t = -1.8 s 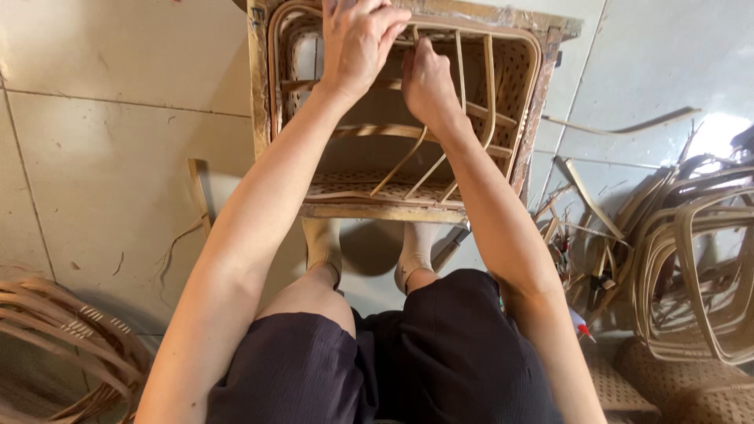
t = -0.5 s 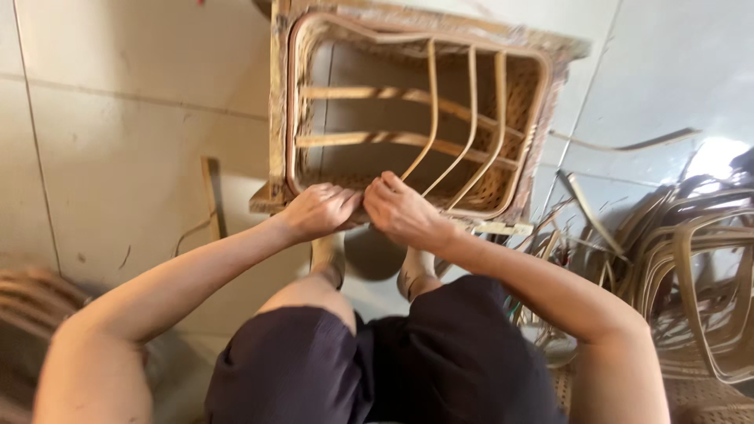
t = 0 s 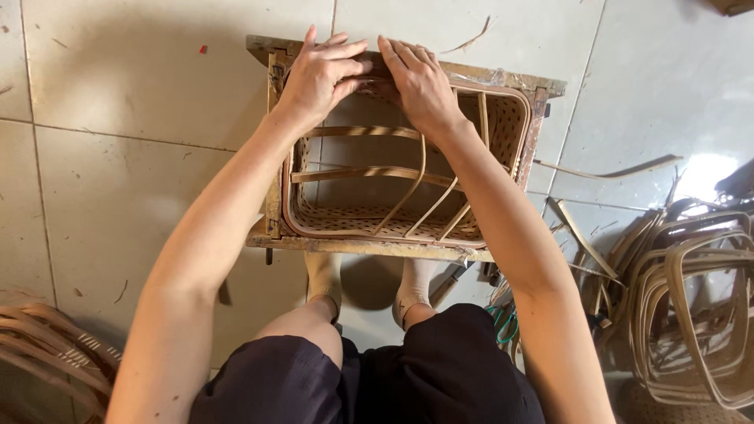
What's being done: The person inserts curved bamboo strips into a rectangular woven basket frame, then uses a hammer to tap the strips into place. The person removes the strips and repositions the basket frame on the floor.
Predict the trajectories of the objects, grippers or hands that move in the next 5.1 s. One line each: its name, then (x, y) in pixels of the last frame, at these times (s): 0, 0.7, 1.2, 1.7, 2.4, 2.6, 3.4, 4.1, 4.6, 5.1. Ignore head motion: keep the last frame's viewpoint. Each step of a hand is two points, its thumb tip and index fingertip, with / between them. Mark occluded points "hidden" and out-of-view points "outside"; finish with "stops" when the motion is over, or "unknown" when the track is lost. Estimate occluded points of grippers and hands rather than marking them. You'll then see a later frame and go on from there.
woven basket in wooden frame: (403, 151) (405, 156) (373, 163) (377, 168) (370, 169) (369, 167) (377, 156) (405, 157) stops
claw hammer with wooden handle: hidden hidden (520, 115) (543, 154) (495, 163) (500, 157) (527, 251) (385, 233) (348, 244) (361, 227)
left hand: (358, 89)/(365, 75) (351, 77)/(362, 73) (374, 102)/(362, 51) (377, 95)/(372, 63) (378, 98)/(366, 72) (374, 96)/(367, 70) (379, 87)/(381, 52) (400, 87)/(386, 61) (391, 84)/(384, 57) (393, 81)/(379, 66)
right hand: (410, 80)/(386, 36) (402, 79)/(384, 44) (533, 133)/(540, 115) (535, 179)/(546, 168) (515, 203)/(517, 168) (515, 197)/(525, 161) (547, 267)/(495, 239) (411, 281)/(404, 233) (373, 271)/(367, 230) (378, 274)/(372, 234)

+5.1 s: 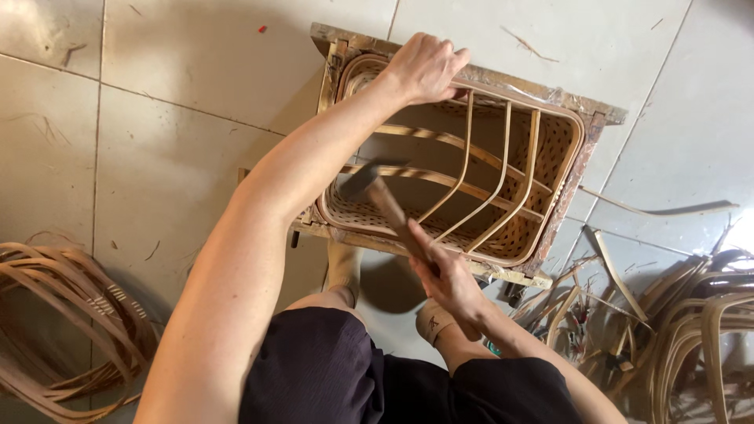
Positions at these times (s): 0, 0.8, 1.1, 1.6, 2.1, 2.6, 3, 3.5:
woven basket in wooden frame: (448, 159) (447, 163) (441, 162) (443, 155) (448, 147) (456, 139) (453, 138) (453, 131)
claw hammer with wooden handle: (398, 221) (695, 181) (655, 181) (633, 158) stops
curved bamboo strip: hidden hidden hidden hidden (535, 170) (445, 154) stops
left hand: (452, 83)/(442, 65) (439, 89)/(445, 66) (431, 82)/(431, 75) (432, 78)/(433, 71) (435, 67)/(433, 61) (431, 65)/(433, 56) (430, 63)/(433, 54) (428, 58)/(423, 53)
right hand: (412, 269)/(412, 228) (596, 236)/(616, 218) (587, 208)/(604, 192) (599, 251)/(609, 248) (599, 100)/(591, 86) (476, 74)/(464, 81) (455, 93)/(463, 92) (441, 102)/(451, 96)

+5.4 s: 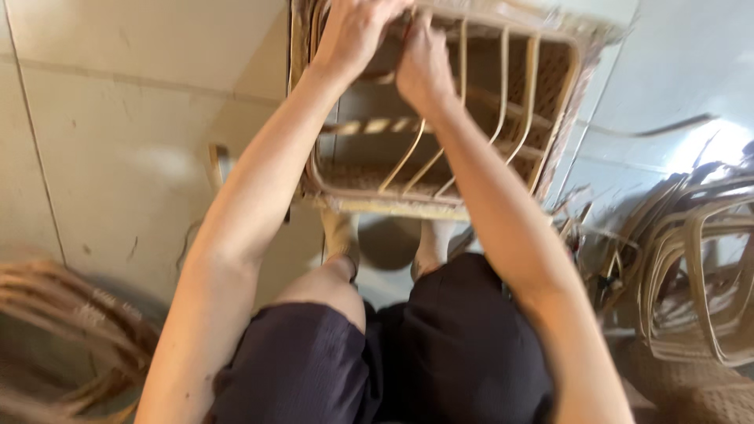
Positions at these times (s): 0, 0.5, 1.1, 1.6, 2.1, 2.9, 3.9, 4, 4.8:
woven basket in wooden frame: (438, 100) (435, 112) (430, 127) (419, 123) (433, 117) (428, 112) (417, 115) stops
claw hammer with wooden handle: (636, 115) (636, 115) (636, 115) (568, 120) (604, 105) (495, 88) (603, 147) (590, 167) (531, 278)
curved bamboo strip: (422, 124) (415, 118) (412, 144) (418, 124) stops
right hand: (416, 40)/(417, 22) (404, 60)/(412, 33) (400, 75)/(405, 43) (540, 160)/(543, 145) (558, 159)/(583, 133) (494, 151)/(515, 108) (568, 196)/(601, 170) (567, 210)/(597, 185) (518, 303)/(542, 283)

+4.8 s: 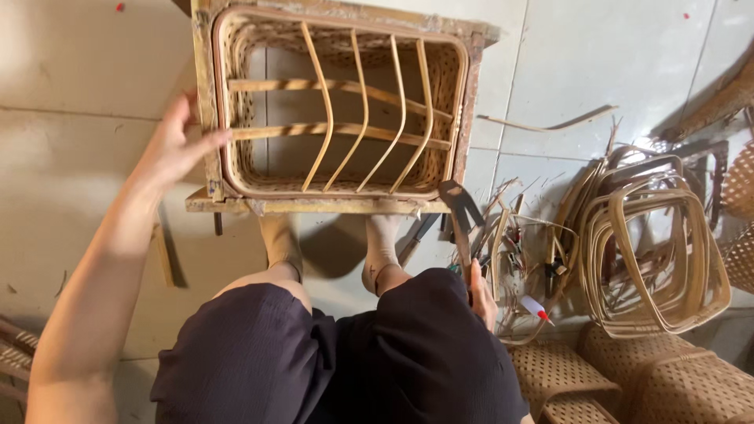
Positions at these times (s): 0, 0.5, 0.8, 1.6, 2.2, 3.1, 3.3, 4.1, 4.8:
woven basket in wooden frame: (338, 104) (345, 100) (347, 108) (351, 98) (348, 97) (356, 100) stops
claw hammer with wooden handle: (464, 250) (411, 244) (394, 235) (445, 220) (402, 215) (380, 210) (376, 206) (293, 206) (326, 33)
left hand: (230, 135)/(204, 83) (236, 160)/(215, 110) (238, 164)/(217, 119) (308, 211)/(326, 187) (304, 201)/(318, 183) (247, 163)/(218, 119) (247, 163)/(217, 118) (187, 138)/(224, 124) (268, 178)/(251, 152)
right hand: (461, 283)/(479, 259) (435, 280)/(430, 245) (420, 265)/(415, 232) (446, 241)/(442, 225) (412, 235)/(413, 214) (390, 221)/(391, 194) (393, 221)/(393, 195) (333, 214)/(321, 187) (345, 67)/(355, 67)

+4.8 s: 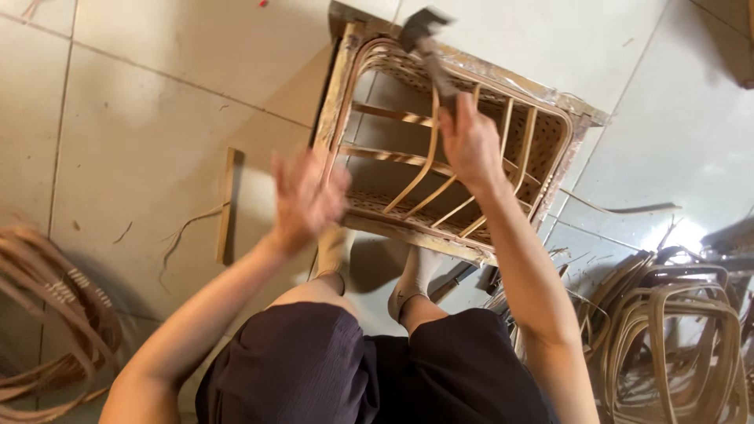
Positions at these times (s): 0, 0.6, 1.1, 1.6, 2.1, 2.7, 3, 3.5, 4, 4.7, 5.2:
woven basket in wooden frame: (445, 144) (433, 83) (446, 78) (442, 79) (441, 81) (442, 79) (450, 81) (445, 91) (432, 129) (427, 150) (427, 134)
claw hammer with wooden handle: (442, 82) (594, 107) (570, 186) (567, 186) (569, 186) (569, 186) (560, 205) (631, 128) (518, 112) (589, 164) (581, 189)
left hand: (342, 197)/(337, 171) (328, 77)/(303, 35) (348, 73)/(332, 45) (365, 93)/(331, 55) (365, 98)/(332, 60) (371, 106)/(337, 56) (320, 23)/outside (343, 94)/(353, 94) (401, 62)/(415, 30) (391, 80)/(396, 48) (386, 107)/(385, 54)
right hand: (446, 113)/(453, 115) (591, 111)/(582, 115) (563, 192)/(555, 186) (560, 192)/(551, 188) (562, 194)/(551, 189) (563, 192)/(551, 187) (559, 204)/(556, 193) (624, 133)/(610, 123) (515, 135)/(521, 130) (575, 174)/(572, 176) (574, 190)/(568, 194)

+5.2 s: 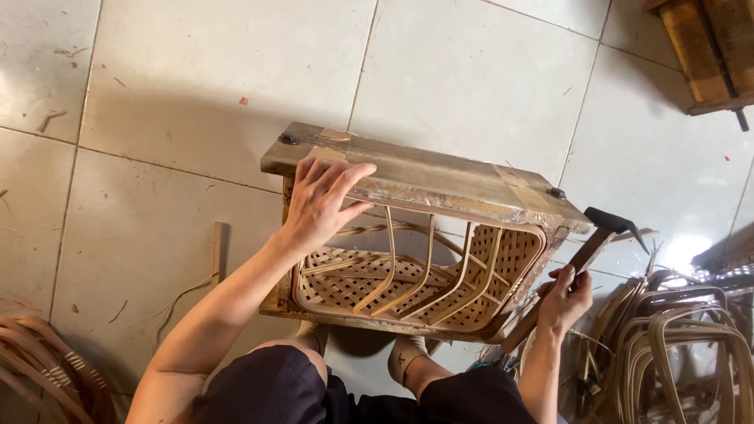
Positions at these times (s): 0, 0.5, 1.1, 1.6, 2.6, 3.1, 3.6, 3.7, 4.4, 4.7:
woven basket in wooden frame: (412, 245) (417, 260) (411, 234) (412, 237) (410, 246) (425, 242) (429, 234) (428, 237) (417, 218) (421, 213)
claw hammer with wooden handle: (577, 265) (572, 279) (546, 242) (549, 302) (464, 349) (379, 352) (361, 291) (364, 242) (519, 254) (492, 219)
left hand: (372, 206)/(367, 168) (380, 208)/(389, 193) (373, 158)/(393, 160) (378, 158)/(394, 159) (367, 337)/(388, 329) (311, 280)/(290, 236) (305, 261)/(295, 228) (311, 268)/(296, 232) (322, 204)/(305, 175) (323, 201)/(307, 173)
right hand: (570, 267)/(564, 268) (568, 280)/(558, 282) (542, 266)/(560, 247) (537, 315)/(562, 299) (459, 371)/(471, 353) (390, 364)/(386, 341) (370, 298)/(361, 279) (375, 272)/(376, 248) (504, 266)/(518, 240) (484, 246)/(504, 220)

